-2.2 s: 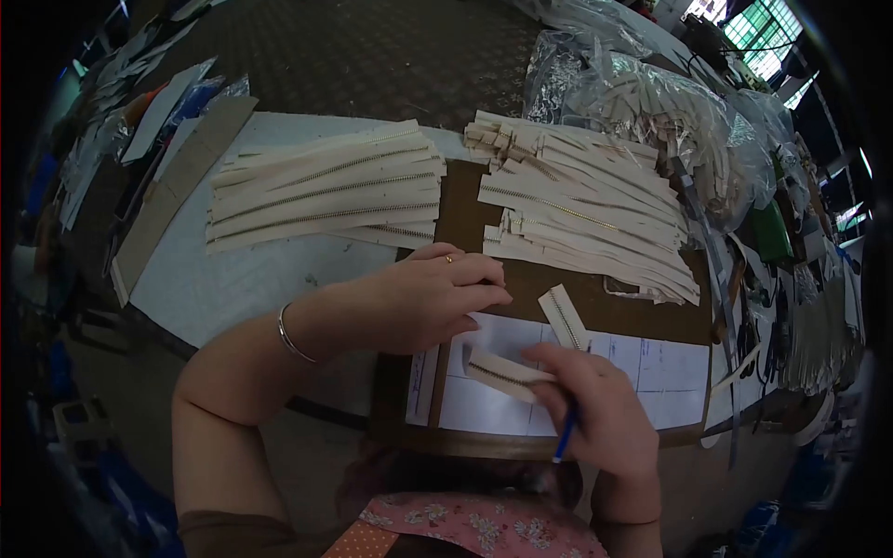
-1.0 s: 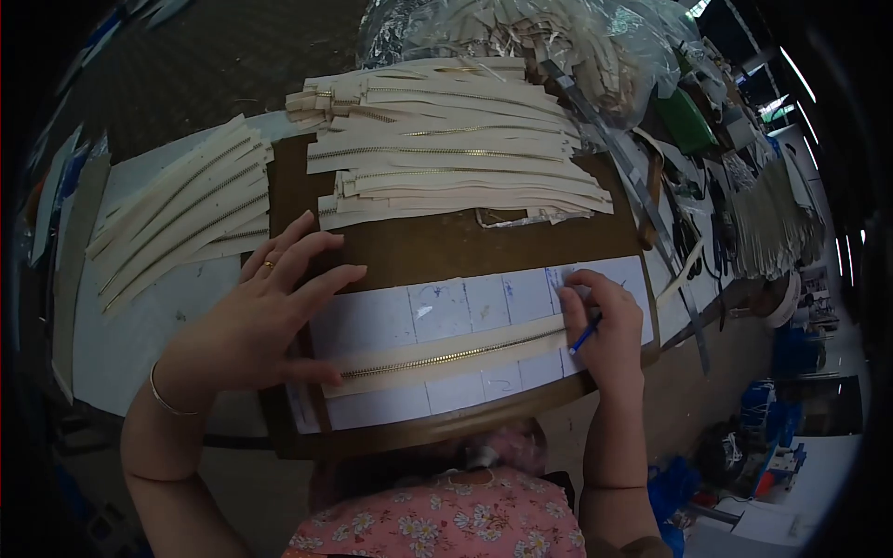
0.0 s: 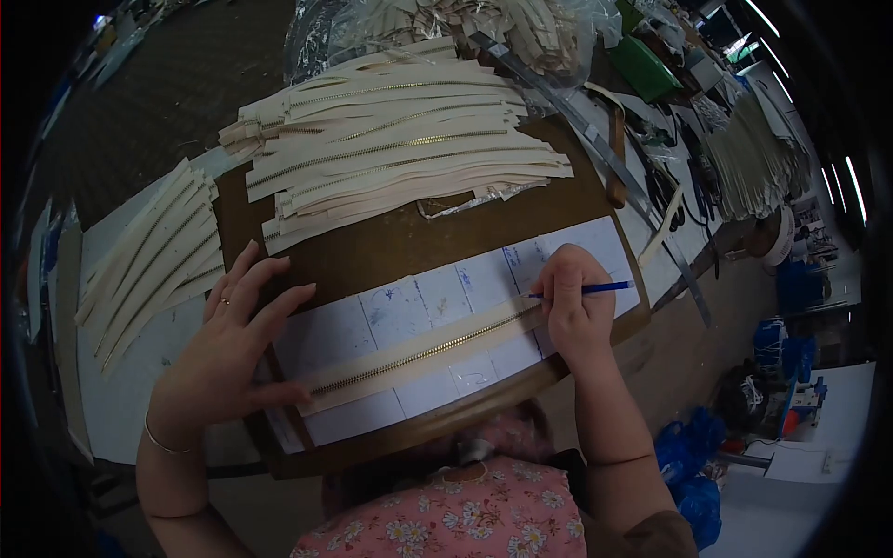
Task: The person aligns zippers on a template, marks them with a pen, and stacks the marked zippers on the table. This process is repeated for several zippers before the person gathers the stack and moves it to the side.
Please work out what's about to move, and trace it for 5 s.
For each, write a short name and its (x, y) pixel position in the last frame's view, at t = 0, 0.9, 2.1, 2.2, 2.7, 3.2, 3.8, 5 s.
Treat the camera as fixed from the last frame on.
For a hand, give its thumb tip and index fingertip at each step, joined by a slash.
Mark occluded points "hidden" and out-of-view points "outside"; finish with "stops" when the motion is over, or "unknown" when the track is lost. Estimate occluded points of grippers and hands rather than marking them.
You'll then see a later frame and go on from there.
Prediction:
blue pen: (589, 289) (588, 296) (412, 196) (441, 277) (455, 405) (501, 380) (590, 301) (599, 296)
cream zipper with metal teeth: (440, 347) (437, 345) (419, 270) stops
cream zipper with metal teeth: hidden hidden (364, 146) (356, 230) (420, 363) (421, 365) (448, 348) (455, 347)
right hand: (558, 255)/(539, 278) (551, 271)/(537, 299) (364, 177)/(369, 160) (368, 249)/(371, 226) (416, 377)/(402, 359) (439, 368)/(443, 337) (563, 262)/(572, 261) (563, 264)/(546, 295)

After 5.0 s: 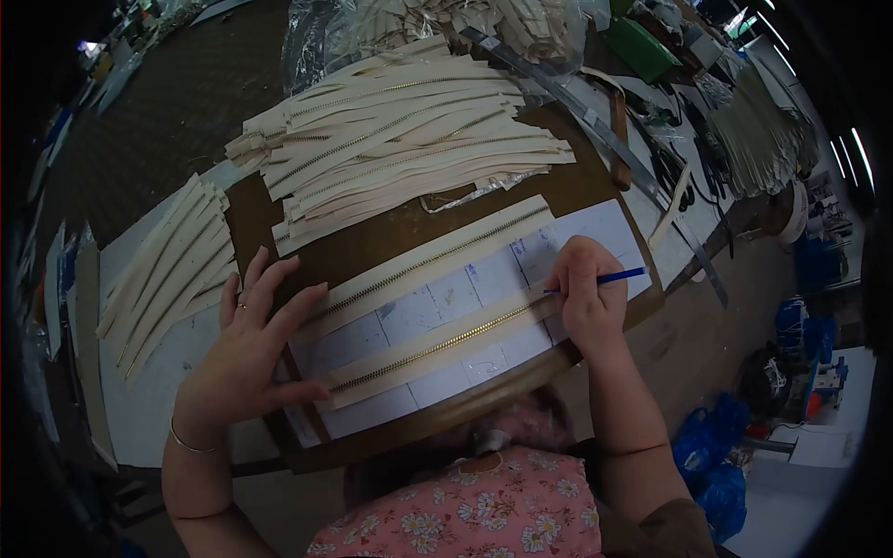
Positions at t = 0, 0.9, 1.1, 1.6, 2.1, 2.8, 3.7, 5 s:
blue pen: (604, 279) (629, 304) (592, 331) (444, 193) (489, 200) (425, 402) (558, 315) (597, 284)
cream zipper with metal teeth: (463, 336) (463, 337) (463, 336) (431, 262) stops
cream zipper with metal teeth: hidden hidden hidden (400, 140) (437, 150) (426, 360) (443, 352) (455, 346)
left hand: (326, 398)/(318, 294) (323, 394)/(317, 313) (322, 400)/(310, 376) (277, 325)/(279, 299) (306, 344)/(297, 298) (322, 387)/(316, 318) (327, 403)/(321, 314) (326, 407)/(317, 313)
right hand: (565, 249)/(552, 281) (583, 266)/(575, 270) (561, 299)/(567, 283) (415, 173)/(404, 154) (440, 150)/(423, 138) (370, 379)/(384, 367) (514, 282)/(523, 262) (542, 254)/(548, 282)

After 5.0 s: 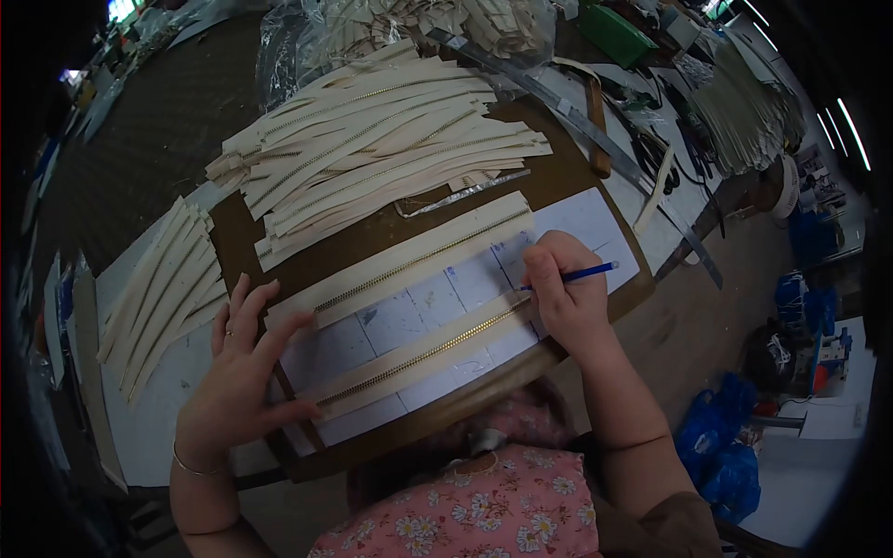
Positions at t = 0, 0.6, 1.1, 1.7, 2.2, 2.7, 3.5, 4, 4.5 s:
blue pen: (578, 275) (586, 279) (570, 285) (581, 336) (390, 220) (453, 392) (428, 393) (462, 372) (569, 289)
cream zipper with metal teeth: (440, 347) (438, 344) (437, 345) (441, 347) (404, 266) stops
cream zipper with metal teeth: hidden hidden hidden hidden (374, 182) (402, 353) (405, 360) (417, 356) (432, 343)
left hand: (319, 415)/(302, 324) (319, 417)/(301, 326) (316, 415)/(301, 325) (309, 409)/(294, 389) (278, 361)/(272, 325) (274, 352)/(275, 319) (300, 377)/(296, 331) (312, 397)/(303, 328) (312, 400)/(302, 321)
right hand: (518, 249)/(528, 277) (543, 258)/(538, 292) (517, 271)/(519, 291) (543, 302)/(549, 283) (385, 180)/(360, 168) (416, 366)/(387, 349) (391, 361)/(370, 348) (411, 335)/(410, 324) (537, 246)/(544, 242)

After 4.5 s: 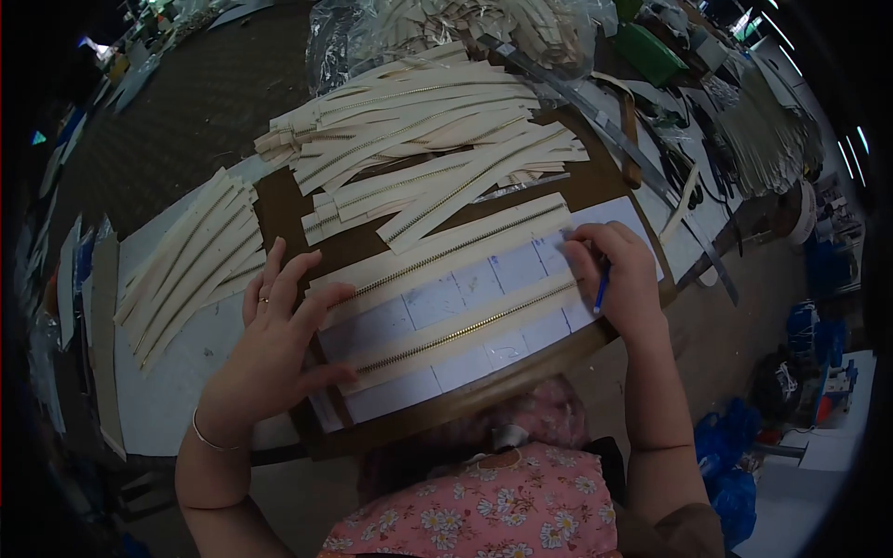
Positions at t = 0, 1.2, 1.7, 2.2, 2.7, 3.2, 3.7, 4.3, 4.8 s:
blue pen: (601, 286) (611, 270) (627, 301) (633, 304) (597, 280) (505, 226) (498, 229) (439, 381) (521, 357)
cream zipper with metal teeth: (474, 325) (464, 329) (466, 327) (468, 327) (462, 282) (452, 259) stops
cream zipper with metal teeth: (466, 184) (466, 184) (466, 184) (466, 184) (466, 184) (480, 194) (488, 189) (461, 337) (465, 346)
left hand: (344, 376)/(346, 295) (349, 377)/(342, 298) (349, 378)/(342, 299) (349, 376)/(343, 309) (324, 333)/(323, 321) (309, 319)/(320, 285) (317, 324)/(327, 292) (341, 360)/(343, 301) (349, 388)/(355, 312)
right hand: (575, 243)/(581, 240) (568, 236)/(568, 271) (581, 271)/(575, 296) (585, 275)/(578, 291) (568, 258)/(565, 238) (481, 209)/(472, 195) (476, 204)/(469, 187) (402, 357)/(405, 346) (469, 326)/(483, 316)

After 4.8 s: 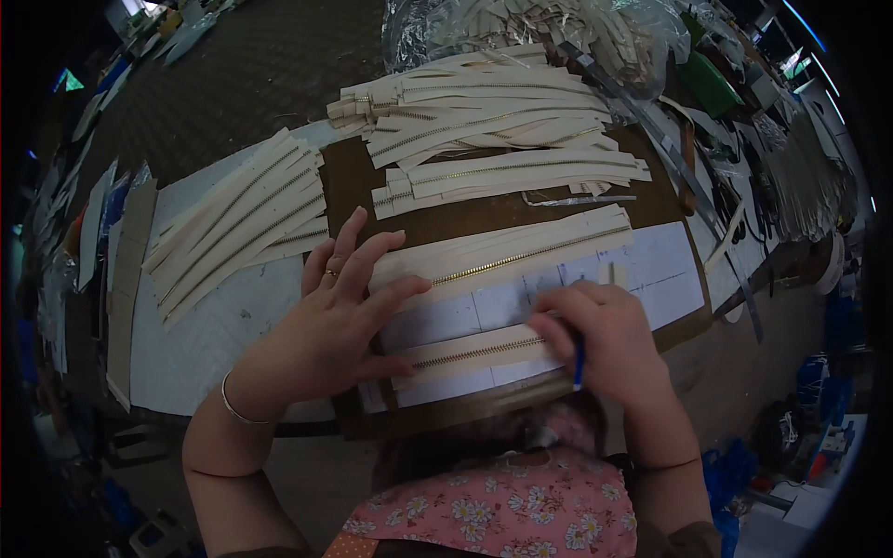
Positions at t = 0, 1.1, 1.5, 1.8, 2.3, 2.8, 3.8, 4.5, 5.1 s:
blue pen: (579, 360) (678, 296) (673, 299) (671, 300) (675, 306) (674, 307) (510, 208) (512, 397) (508, 391)
cream zipper with metal teeth: (523, 343) (525, 335) (519, 336) (519, 336) (519, 336) (517, 337) (513, 268) stops
cream zipper with metal teeth: hidden hidden hidden hidden hidden hidden (510, 171) (521, 352) (520, 345)
left hand: (399, 371)/(423, 294) (401, 375)/(417, 291) (398, 376)/(414, 289) (399, 375)/(412, 287) (404, 375)/(418, 289) (401, 373)/(417, 297) (372, 304)/(383, 274) (386, 319)/(398, 286) (397, 369)/(418, 297)
right hand: (534, 323)/(548, 316) (658, 261)/(634, 277) (649, 262)/(630, 281) (647, 260)/(628, 285) (659, 274)/(638, 310) (646, 278)/(635, 312) (497, 175)/(490, 158) (472, 358)/(452, 319) (463, 353)/(463, 312)

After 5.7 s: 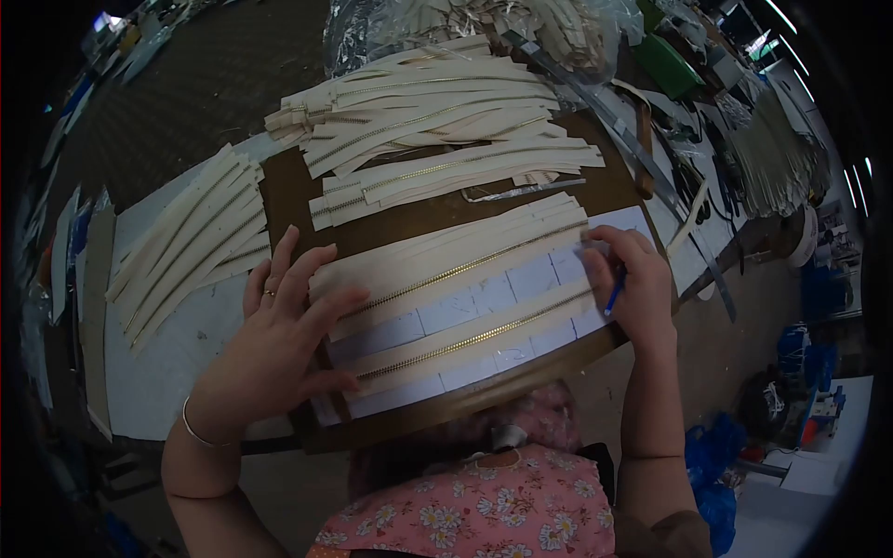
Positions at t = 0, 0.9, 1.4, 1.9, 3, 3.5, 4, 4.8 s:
blue pen: (614, 293) (627, 279) (647, 298) (636, 311) (579, 235) (456, 208) (650, 310) (424, 414)
cream zipper with metal teeth: (481, 336) (474, 337) (473, 337) (473, 337) (444, 264) (455, 256) stops
cream zipper with metal teeth: hidden hidden hidden hidden hidden (451, 176) (593, 227) (470, 352)
right hand: (592, 251)/(595, 236) (592, 247)/(579, 274) (606, 263)/(591, 288) (593, 279)/(588, 303) (550, 209)/(553, 193) (428, 179)/(423, 163) (606, 229)/(606, 207) (387, 381)/(376, 355)

